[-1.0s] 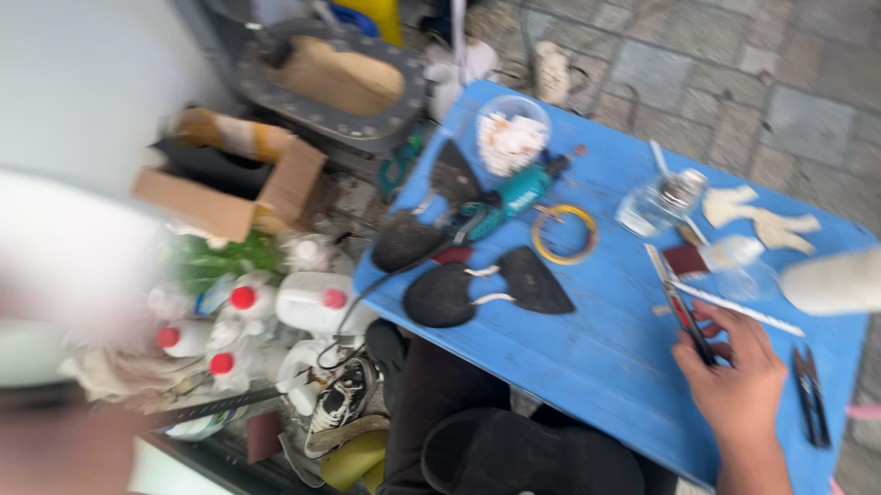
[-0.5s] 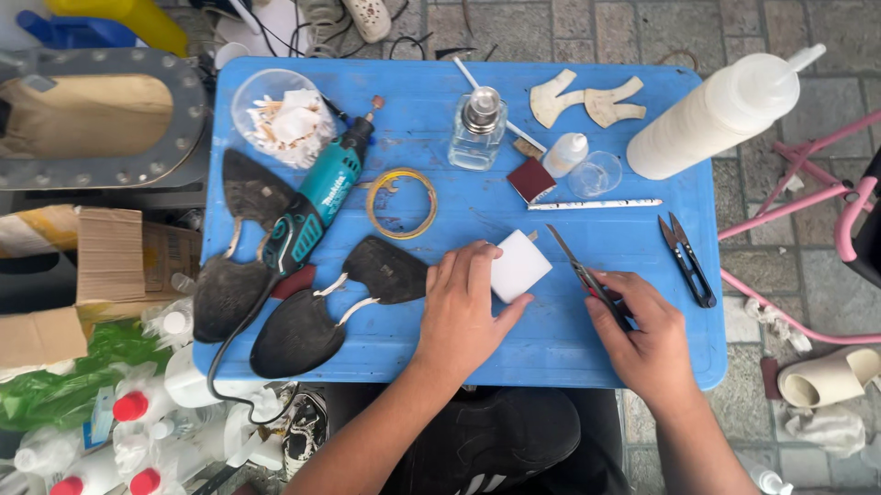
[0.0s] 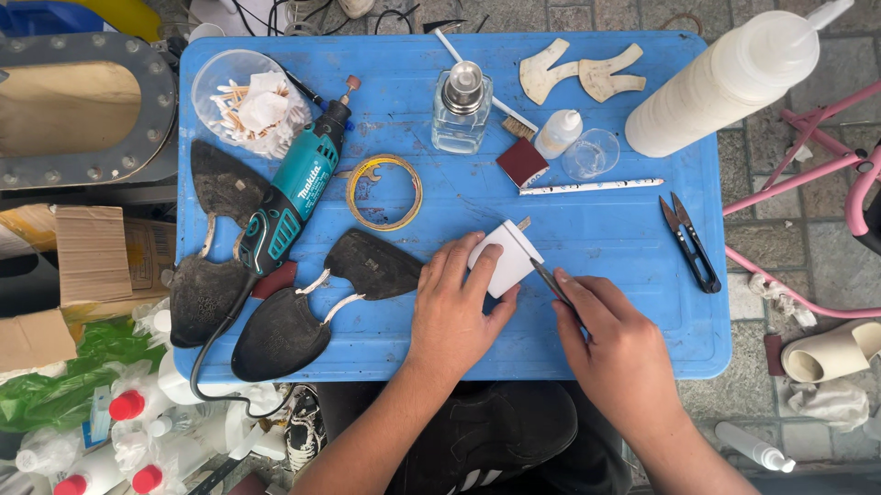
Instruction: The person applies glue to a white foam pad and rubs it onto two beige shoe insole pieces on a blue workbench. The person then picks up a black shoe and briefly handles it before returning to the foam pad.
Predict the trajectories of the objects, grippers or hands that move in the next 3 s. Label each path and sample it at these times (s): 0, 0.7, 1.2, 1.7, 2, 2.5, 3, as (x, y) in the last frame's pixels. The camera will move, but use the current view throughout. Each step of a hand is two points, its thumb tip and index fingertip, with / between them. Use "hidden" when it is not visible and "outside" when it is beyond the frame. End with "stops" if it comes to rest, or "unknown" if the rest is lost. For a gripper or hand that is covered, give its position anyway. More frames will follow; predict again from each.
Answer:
white foam pad: (505, 257) (506, 256) (508, 255) (507, 255) (506, 254) (499, 267) (482, 265)
red and black utility knife: (566, 298) (551, 287) (551, 289) (593, 337) (625, 291) (619, 260) (619, 260)
left hand: (513, 290)/(495, 246) (513, 288)/(496, 244) (514, 287)/(496, 245) (512, 287)/(492, 244) (512, 287)/(491, 244) (507, 295)/(494, 253) (480, 296)/(467, 252)
right hand: (557, 307)/(560, 274) (546, 298)/(545, 269) (551, 302)/(551, 274) (582, 343)/(581, 312) (622, 304)/(625, 274) (538, 269)/(536, 236) (492, 304)/(478, 225)

